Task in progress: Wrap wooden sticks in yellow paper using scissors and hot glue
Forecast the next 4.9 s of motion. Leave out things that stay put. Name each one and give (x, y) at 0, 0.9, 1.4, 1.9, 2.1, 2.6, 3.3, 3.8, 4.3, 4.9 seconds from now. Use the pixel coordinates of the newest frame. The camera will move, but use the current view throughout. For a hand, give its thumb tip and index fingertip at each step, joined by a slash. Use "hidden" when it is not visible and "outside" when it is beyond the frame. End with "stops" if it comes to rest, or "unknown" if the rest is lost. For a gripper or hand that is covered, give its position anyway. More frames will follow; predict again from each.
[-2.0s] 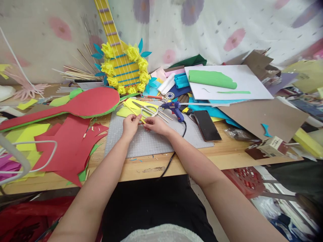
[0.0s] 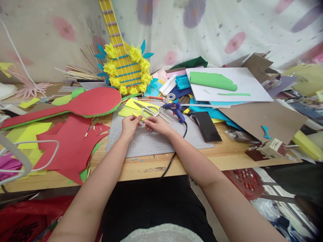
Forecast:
yellow paper-wrapped stick: (140, 115) (139, 114) (135, 115) (136, 115) (135, 116) (134, 114) (130, 114) (129, 114) (131, 117) (134, 118)
left hand: (143, 115)/(139, 122) (140, 111)/(142, 117) (134, 109)/(137, 113) (136, 109)/(136, 115) (141, 112)/(140, 116) (141, 113)/(139, 117) (139, 111)/(139, 114) (135, 113)/(128, 111) (141, 116)/(134, 113) (137, 113)/(135, 114)
right hand: (143, 121)/(145, 126) (147, 119)/(149, 125) (146, 122)/(148, 127) (147, 121)/(147, 125) (146, 123)/(147, 127) (145, 123)/(148, 129) (146, 122)/(146, 128) (148, 119)/(147, 125) (148, 121)/(148, 126) (153, 113)/(152, 111)

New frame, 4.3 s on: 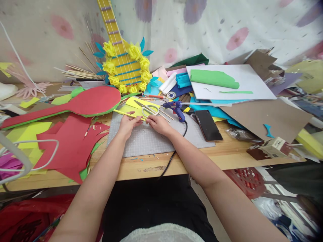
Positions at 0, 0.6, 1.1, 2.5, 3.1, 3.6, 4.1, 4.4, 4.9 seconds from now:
white-handled scissors: (148, 109) (148, 109) (148, 109) (147, 123) stops
left hand: (141, 115)/(134, 112) (137, 112)/(135, 113) (133, 111)/(134, 113) (131, 113)/(132, 111) stops
right hand: (147, 120)/(148, 125) (153, 112)/(152, 109) (149, 111)/(150, 110) (147, 127)/(152, 123) (148, 125)/(152, 120) (148, 127)/(152, 123) (148, 127)/(152, 122) (149, 123)/(155, 121) (148, 126)/(152, 122)

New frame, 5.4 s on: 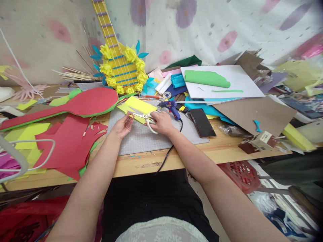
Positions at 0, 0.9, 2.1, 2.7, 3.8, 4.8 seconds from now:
white-handled scissors: (146, 118) (159, 112) (146, 119) stops
left hand: (128, 113)/(130, 112) (133, 118)/(133, 121) (134, 117)/(135, 115) (133, 115)/(136, 115) stops
right hand: (146, 123)/(151, 120) (153, 112)/(155, 114) (144, 124)/(151, 121) stops

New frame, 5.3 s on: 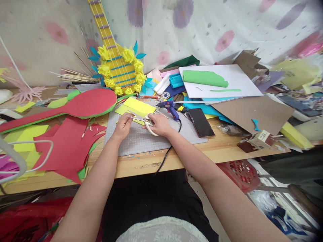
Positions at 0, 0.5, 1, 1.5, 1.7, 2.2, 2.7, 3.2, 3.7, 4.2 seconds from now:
white-handled scissors: (145, 120) (145, 119) (145, 121) (147, 117) (149, 115) (154, 115) stops
left hand: (132, 117)/(135, 119) (132, 116)/(133, 120) (131, 116)/(131, 122) (129, 115)/(132, 121) (133, 117)/(133, 123) (143, 125)/(140, 117) (139, 119)/(138, 113) (136, 114)/(136, 115) (133, 112)/(135, 116) (128, 111)/(135, 117)
right hand: (143, 126)/(149, 122) (145, 123)/(152, 122) (144, 126)/(149, 123) (145, 121)/(152, 121) (148, 119)/(154, 117) (151, 116)/(152, 113) (148, 120)/(146, 122) (148, 118)/(146, 121) (144, 121)/(145, 122) (143, 122)/(144, 122)

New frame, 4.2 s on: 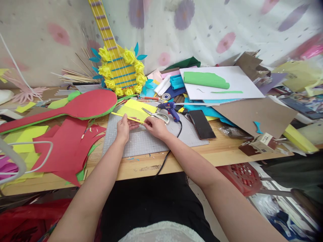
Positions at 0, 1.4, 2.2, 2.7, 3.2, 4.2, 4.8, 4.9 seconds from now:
yellow paper-wrapped stick: (128, 118) (132, 114) (129, 118) (131, 115) (133, 112) (126, 111) (117, 114) (118, 113)
left hand: (128, 113)/(135, 118) (135, 116)/(134, 121) (137, 115)/(138, 120) (141, 117)/(139, 122) (135, 116)/(129, 116) (134, 116)/(130, 116) (121, 123)/(117, 119) (122, 122)/(116, 118)
right hand: (143, 124)/(145, 124) (146, 123)/(147, 122) (144, 123)/(145, 123) (144, 123)/(146, 123) (144, 123)/(146, 125) (144, 120)/(146, 122) (150, 121)/(149, 117) (151, 120)/(150, 116)

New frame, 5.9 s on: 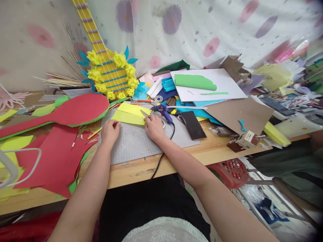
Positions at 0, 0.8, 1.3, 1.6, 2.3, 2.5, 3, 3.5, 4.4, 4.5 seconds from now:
yellow paper sheet: (131, 114) (128, 115) (124, 116) (123, 115) (127, 118) (124, 117) (130, 119) (130, 119) (127, 118) (127, 119)
bare wooden stick: hidden hidden hidden hidden (133, 104) (127, 98) (127, 125) (129, 133) (127, 132) (127, 132)
left hand: (120, 123)/(119, 124) (121, 128)/(122, 115) (112, 124)/(109, 122) (113, 124)/(110, 122) (129, 132)/(130, 123) (130, 130)/(131, 120) (104, 123)/(104, 118) (126, 128)/(128, 123) (130, 131)/(132, 131) (130, 131)/(132, 131)
right hand: (148, 124)/(144, 120) (138, 128)/(132, 125) (144, 127)/(142, 119) (145, 125)/(142, 122) (140, 115)/(140, 115) (135, 110)/(135, 110) (142, 124)/(141, 125) (141, 129)/(141, 129) (148, 124)/(143, 125) (149, 124)/(143, 125)

